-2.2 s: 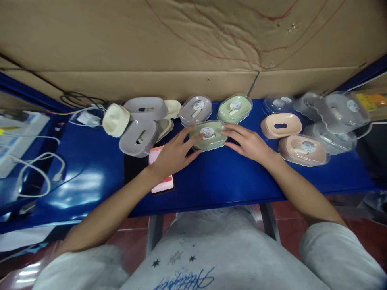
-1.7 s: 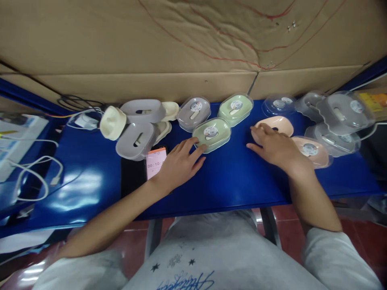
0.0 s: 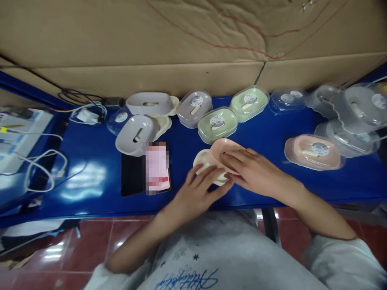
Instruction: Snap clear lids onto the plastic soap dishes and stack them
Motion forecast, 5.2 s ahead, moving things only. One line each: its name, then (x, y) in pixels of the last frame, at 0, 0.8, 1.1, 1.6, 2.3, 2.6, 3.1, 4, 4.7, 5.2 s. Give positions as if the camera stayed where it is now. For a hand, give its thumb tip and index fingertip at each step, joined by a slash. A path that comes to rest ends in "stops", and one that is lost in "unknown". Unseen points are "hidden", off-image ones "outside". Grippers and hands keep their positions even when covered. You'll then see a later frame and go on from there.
peach slotted soap dish: (230, 155) (211, 160) (211, 160) (210, 161) (206, 164) (201, 160) (201, 161) (203, 162) (205, 161) (199, 109)
clear lid with sticker: (287, 100) (287, 100) (285, 98) (274, 112) (223, 162) (204, 158) (203, 159) (204, 160) (205, 159) (199, 106)
clear lid with sticker: (294, 97) (294, 97) (294, 97) (294, 97) (294, 97) (294, 97) (294, 97) (294, 97) (294, 97) (267, 122)
left hand: (216, 185)/(230, 180) (201, 171)/(204, 169) (199, 171)/(203, 169) (198, 171)/(203, 169) (201, 184)/(203, 173) (196, 176)/(201, 164) (195, 178)/(204, 155) (195, 177)/(204, 159) (202, 179)/(207, 152) (199, 125)/(193, 102)
right hand: (227, 172)/(218, 161) (247, 128)/(244, 120) (260, 120)/(275, 99) (266, 127)/(276, 104) (227, 181)/(220, 149) (214, 174)/(207, 160) (212, 177)/(199, 167) (216, 176)/(197, 171) (216, 176)/(202, 164) (254, 133)/(262, 108)

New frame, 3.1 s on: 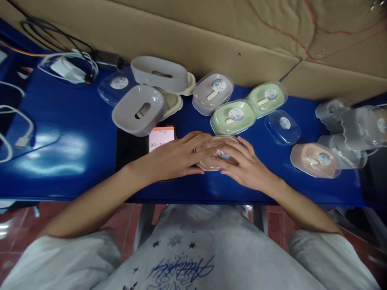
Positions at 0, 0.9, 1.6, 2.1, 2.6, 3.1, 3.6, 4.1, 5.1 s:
peach slotted soap dish: (218, 153) (218, 154) (219, 154) (228, 95) (230, 89) stops
clear lid with sticker: (219, 151) (218, 153) (220, 152) (230, 91) (232, 85) stops
clear lid with sticker: (283, 127) (283, 127) (283, 127) (283, 125) (266, 139) (261, 144) (272, 146) stops
gray slotted soap dish: (140, 110) (140, 110) (140, 110) (140, 110) (140, 110) (134, 107) (211, 161) (221, 154) (231, 156)
cream drip tray: (168, 104) (168, 104) (168, 104) (168, 104) (168, 104) (168, 104) (168, 104) (162, 103) (217, 165)
left hand: (203, 170)/(223, 148) (204, 169)/(221, 152) (210, 171)/(226, 145) (225, 114)/(221, 86) (209, 114)/(208, 77) (139, 120)/(125, 102) (206, 176)/(209, 160) (160, 115)/(158, 112) (216, 179)/(230, 181)
right hand: (221, 171)/(211, 159) (224, 171)/(209, 163) (225, 170)/(215, 157) (272, 134)/(285, 109) (260, 151)/(263, 135) (250, 154)/(247, 143) (220, 180)/(212, 163) (226, 173)/(220, 158) (238, 176)/(228, 161)

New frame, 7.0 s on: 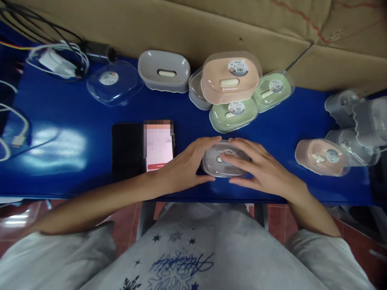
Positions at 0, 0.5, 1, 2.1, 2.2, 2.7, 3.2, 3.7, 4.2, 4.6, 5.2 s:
clear lid with sticker: (227, 159) (224, 160) (273, 139) (303, 108) stops
gray slotted soap dish: (224, 160) (224, 161) (270, 141) (300, 111) stops
gray slotted soap dish: (164, 71) (164, 71) (164, 71) (136, 63) (130, 69) (121, 64) (121, 64) (121, 64) (141, 80) (169, 77) (169, 77)
cream drip tray: (167, 74) (167, 74) (167, 74) (167, 74) (167, 74) (165, 85) (177, 112) (211, 156) (226, 158) (228, 153) (219, 152)
left hand: (217, 179)/(223, 137) (218, 182)/(227, 141) (196, 131)/(200, 103) (146, 84)/(139, 76) (142, 89)/(138, 79) (160, 102)/(162, 99) (177, 134)/(177, 132) (195, 164)/(200, 160) (145, 108)/(125, 64) (135, 96)/(110, 62) (101, 59)/(120, 75)
right hand: (232, 179)/(221, 158) (229, 180)/(216, 161) (281, 155)/(273, 140) (262, 146)/(258, 135) (261, 146)/(257, 135) (260, 148)/(258, 135) (235, 168)/(227, 160) (221, 176)/(216, 171) (228, 169)/(225, 166) (229, 166)/(225, 163) (227, 167)/(220, 161)

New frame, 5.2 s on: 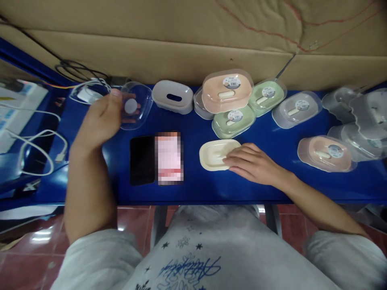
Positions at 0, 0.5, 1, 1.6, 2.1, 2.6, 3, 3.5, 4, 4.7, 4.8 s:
gray slotted soap dish: (173, 97) (173, 97) (173, 97) (173, 97) (173, 97) (173, 97) (173, 97) (173, 97) (173, 97) (197, 134) (211, 150)
cream drip tray: (221, 155) (224, 155) (222, 154) (219, 155) (217, 157) (216, 155) (217, 155) (217, 156) (217, 158) (225, 160) (226, 164)
clear lid with sticker: (133, 106) (195, 124) (225, 153) (220, 152) (217, 155) (217, 153) (222, 153) (254, 146) (267, 135) stops
left hand: (123, 90)/(135, 98) (183, 133)/(182, 118) (230, 170)/(230, 154) (211, 166)/(220, 158) (207, 168)/(220, 161) (205, 165)/(219, 158) (208, 164)/(219, 148) (208, 168)/(209, 164) (199, 141)/(205, 133) (201, 150)/(199, 142) (214, 165)/(215, 159)
right hand: (231, 168)/(223, 163) (238, 158)/(234, 139) (246, 158)/(234, 150) (239, 164)/(230, 159) (230, 171)/(223, 159) (230, 170)/(222, 160) (237, 169)/(230, 156) (269, 158)/(262, 148) (253, 158)/(247, 145) (239, 175)/(234, 173) (243, 175)/(240, 171)

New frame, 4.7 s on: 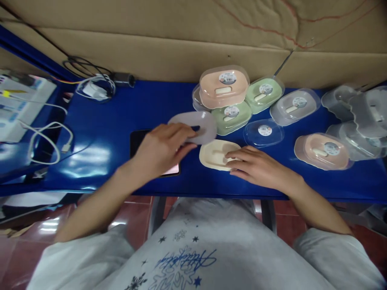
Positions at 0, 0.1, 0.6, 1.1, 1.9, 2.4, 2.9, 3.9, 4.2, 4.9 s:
gray slotted soap dish: (193, 128) (205, 143) (221, 151) (216, 150) (216, 150) (217, 153) (217, 153) (271, 86) stops
cream drip tray: (221, 155) (220, 158) (219, 154) (217, 151) (217, 151) (217, 153) (217, 153) (257, 101) (269, 86) (270, 88)
clear lid with sticker: (264, 133) (264, 133) (264, 133) (264, 133) (258, 136) (220, 151) (219, 151) (274, 81) stops
left hand: (196, 144)/(194, 136) (208, 158)/(209, 152) (217, 165)/(224, 161) (210, 162)/(215, 160) (207, 166)/(218, 138) (217, 171)/(219, 132) (216, 172)/(221, 135) (213, 167)/(223, 150) (213, 168)/(223, 155) (211, 162)/(221, 151)
right hand: (233, 170)/(229, 167) (237, 169)/(234, 165) (233, 167)/(221, 155) (237, 164)/(219, 156) (258, 154)/(256, 126) (226, 172)/(217, 146) (224, 171)/(216, 146) (272, 104)/(279, 71) (275, 101)/(297, 59) (277, 121)/(290, 108)

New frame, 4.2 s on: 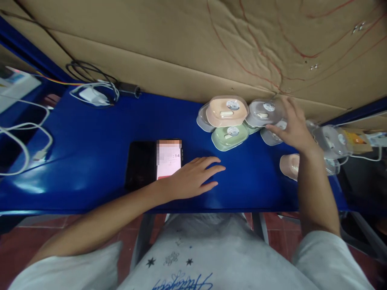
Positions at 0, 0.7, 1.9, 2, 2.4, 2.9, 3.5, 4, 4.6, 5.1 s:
peach slotted soap dish: (227, 112) (227, 112) (230, 122) (229, 123) (234, 136) (233, 130) (231, 118) (217, 105) (209, 106) (206, 106)
clear lid with sticker: (229, 109) (229, 109) (216, 102) (213, 102) (185, 105) (175, 113) (177, 113) (176, 112) (174, 116) (174, 116)
left hand: (216, 182)/(225, 169) (215, 175)/(224, 165) (219, 111)/(213, 96) (214, 111)/(208, 97) (187, 113)/(182, 101) (174, 125)/(171, 108) (174, 127)/(174, 110) (174, 127)/(173, 111) (175, 129)/(171, 114) (181, 130)/(183, 103)
right hand: (266, 127)/(281, 100) (267, 142)/(276, 133) (235, 152)/(237, 131) (234, 152)/(235, 132) (238, 150)/(233, 142) (234, 141)/(230, 134) (229, 127)/(223, 118) (218, 110)/(212, 109) (210, 111)/(203, 110) (211, 116)/(202, 107)

